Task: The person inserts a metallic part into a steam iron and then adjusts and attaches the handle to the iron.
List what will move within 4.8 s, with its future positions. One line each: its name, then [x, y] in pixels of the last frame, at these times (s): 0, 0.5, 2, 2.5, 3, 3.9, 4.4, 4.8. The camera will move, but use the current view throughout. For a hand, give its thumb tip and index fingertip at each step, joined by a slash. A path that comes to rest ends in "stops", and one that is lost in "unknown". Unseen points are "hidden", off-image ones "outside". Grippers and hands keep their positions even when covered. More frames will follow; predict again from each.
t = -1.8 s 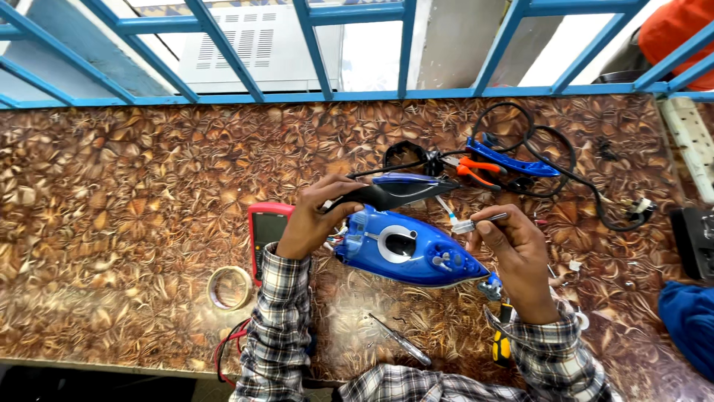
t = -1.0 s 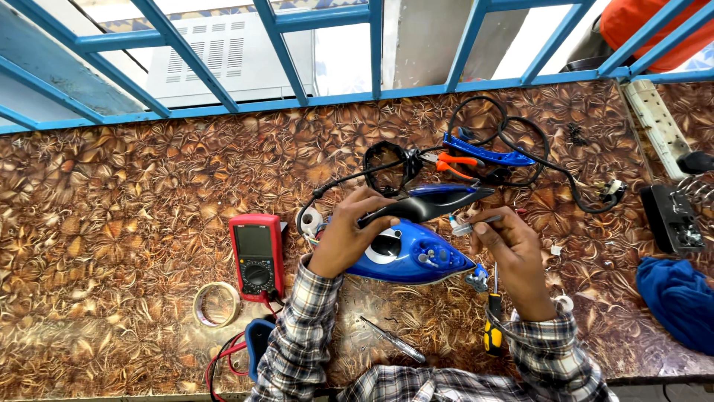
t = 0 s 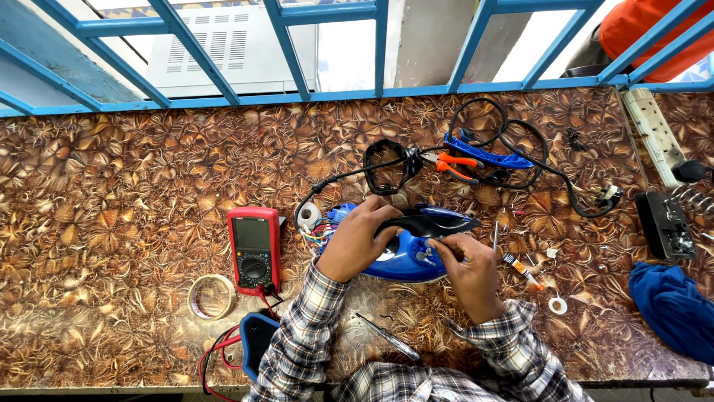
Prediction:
black iron handle with blue flap: [422, 223] [417, 219] [417, 227] [421, 227] [419, 223] [403, 215] stops
left hand: [399, 231]/[402, 218] [396, 228]/[399, 216] [403, 237]/[402, 221] [422, 250]/[413, 221] [420, 248]/[414, 218] [425, 250]/[434, 239] [424, 243]/[437, 237] [422, 256]/[434, 242]
right hand: [433, 240]/[438, 248] [434, 242]/[432, 241] [434, 245]/[431, 243] [437, 249]/[428, 248] [446, 253]/[436, 247] [427, 230]/[425, 201] [432, 219]/[433, 202] [432, 223]/[433, 206]

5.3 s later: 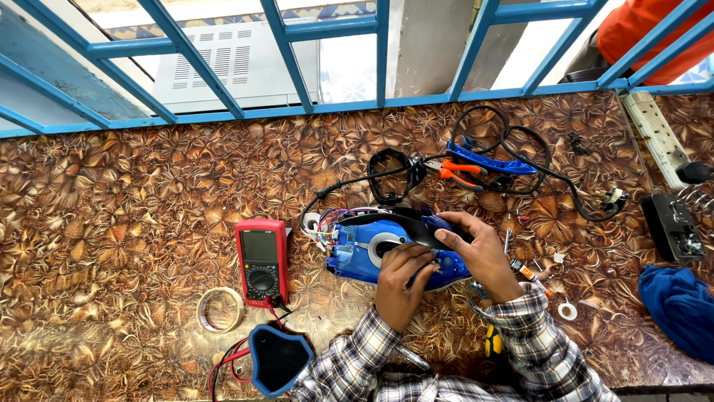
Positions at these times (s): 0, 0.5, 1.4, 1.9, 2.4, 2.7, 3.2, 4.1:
black iron handle with blue flap: [404, 224] [402, 229] [399, 250] [405, 255] [409, 263] [412, 267] [409, 260] [405, 254]
left hand: [436, 264]/[435, 255] [434, 262]/[436, 257] [424, 268]/[428, 258] [409, 269]/[412, 263] [415, 274]/[413, 270] [422, 281]/[411, 272] [399, 269]/[392, 231] [389, 243]/[400, 228]
right hand: [435, 233]/[436, 216] [436, 235]/[436, 218] [439, 266]/[439, 239] [446, 269]/[448, 240] [447, 275]/[449, 246] [452, 276]/[455, 248] [456, 273]/[457, 252] [460, 266]/[461, 250]

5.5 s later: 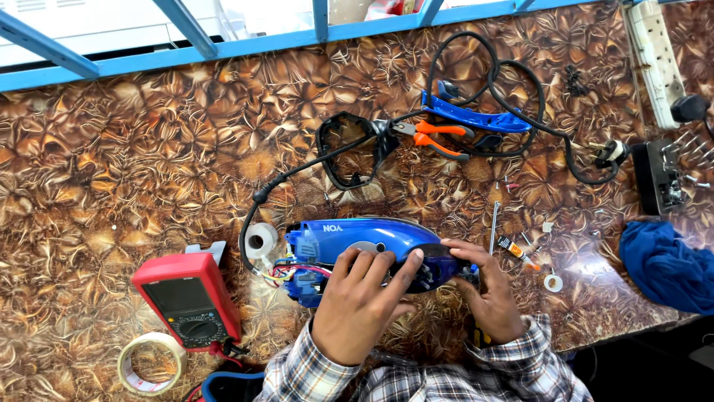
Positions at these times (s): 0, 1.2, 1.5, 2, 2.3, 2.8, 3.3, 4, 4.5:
black iron handle with blue flap: [408, 269] [405, 268] [407, 264] [416, 264] [418, 262] [432, 240] [429, 218] [394, 196] [407, 199]
left hand: [413, 311]/[418, 251] [415, 266]/[420, 260] [417, 293]/[421, 255] [423, 297]/[429, 245] [426, 297]/[433, 238] [454, 274]/[451, 217] [436, 222]/[432, 187] [411, 217]/[404, 171] [423, 263]/[422, 221]
right hand: [454, 279]/[452, 254] [451, 277]/[447, 241] [452, 279]/[448, 240] [467, 286]/[460, 248] [471, 280]/[468, 237] [483, 269]/[490, 229] [492, 279]/[485, 255] [457, 274]/[454, 256] [456, 269]/[454, 256]

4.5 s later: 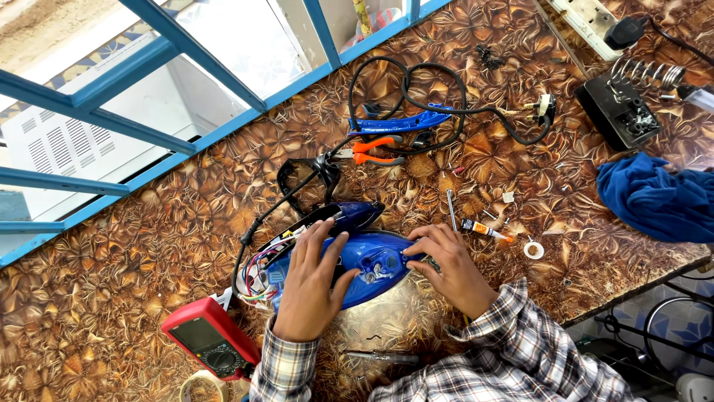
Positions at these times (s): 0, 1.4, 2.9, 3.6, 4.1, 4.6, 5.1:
black iron handle with blue flap: [328, 220] [322, 216] [327, 232] [330, 230] [340, 227] [335, 230] [332, 234]
left hand: [357, 268]/[347, 234] [324, 227]/[310, 207] [329, 244]/[333, 238] [325, 241]/[327, 241] [326, 251]/[328, 254] [326, 258]/[330, 256] [320, 258]/[305, 230]
right hand: [408, 265]/[406, 254] [406, 262]/[406, 254] [349, 245]/[347, 230] [381, 229]/[381, 219] [409, 219]/[409, 197] [375, 237]/[356, 209] [369, 241]/[350, 213]

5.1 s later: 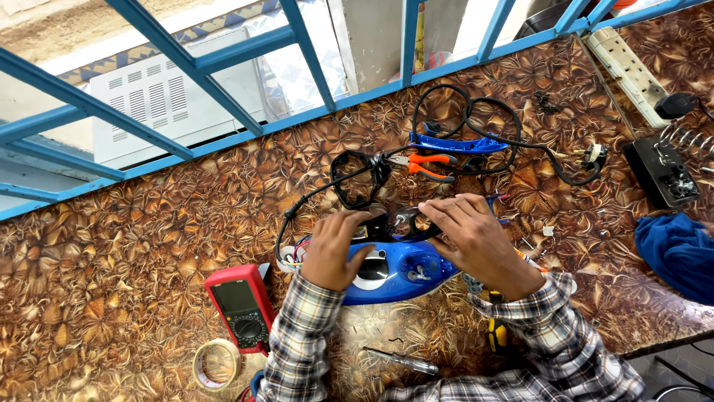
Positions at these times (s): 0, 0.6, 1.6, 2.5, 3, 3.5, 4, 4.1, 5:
black iron handle with blue flap: [393, 227] [363, 244] [381, 259] [384, 272] [385, 267] [385, 256] [390, 279] [388, 276] [385, 288]
small metal rod with white end: [417, 274] [417, 274] hidden hidden hidden hidden hidden hidden [425, 256]
left hand: [372, 248]/[367, 218] [312, 271]/[305, 239] [336, 281]/[316, 247] [429, 299]/[409, 266] [425, 298]/[419, 287] [390, 289]/[395, 281] [375, 279]/[391, 260] [378, 284]/[389, 259] [390, 304]/[397, 270]
right hand: [427, 240]/[418, 208] [420, 258]/[411, 226] [433, 284]/[431, 240] [429, 304]/[425, 262] [437, 295]/[429, 263] [436, 273]/[434, 263] [447, 297]/[443, 286] [440, 273]/[431, 258] [430, 264]/[430, 257]

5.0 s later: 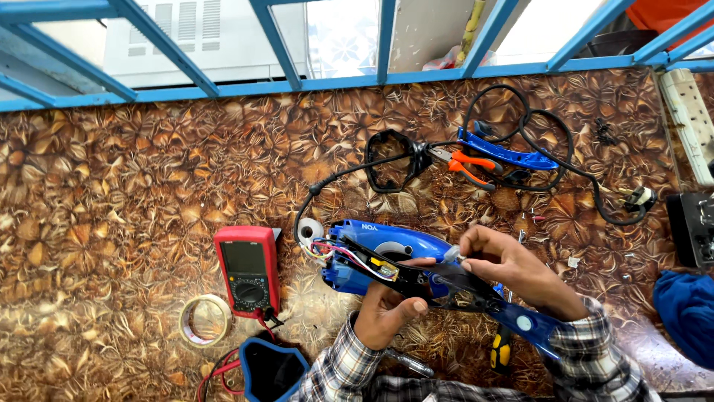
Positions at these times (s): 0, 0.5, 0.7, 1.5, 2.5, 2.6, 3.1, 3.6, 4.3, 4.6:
black iron handle with blue flap: [419, 281] [421, 283] [423, 281] [419, 281] [418, 277] [418, 275] [418, 269] [418, 265] [440, 265] [445, 264]
left hand: [427, 300]/[433, 264] [431, 305]/[437, 266] [433, 305]/[440, 268] [430, 304]/[437, 265] [433, 303]/[431, 257] [434, 300]/[432, 256] [419, 300]/[430, 244] [426, 295]/[414, 282] [466, 291]/[455, 252] [467, 287]/[455, 251]
right hand: [463, 265]/[464, 258] [461, 265]/[454, 264] [468, 275]/[459, 267] [460, 272]/[443, 259] [444, 264]/[442, 263] [444, 264]/[442, 263] [449, 261]/[450, 262] [450, 256]/[450, 257] [454, 255]/[452, 256] [459, 252]/[450, 253]

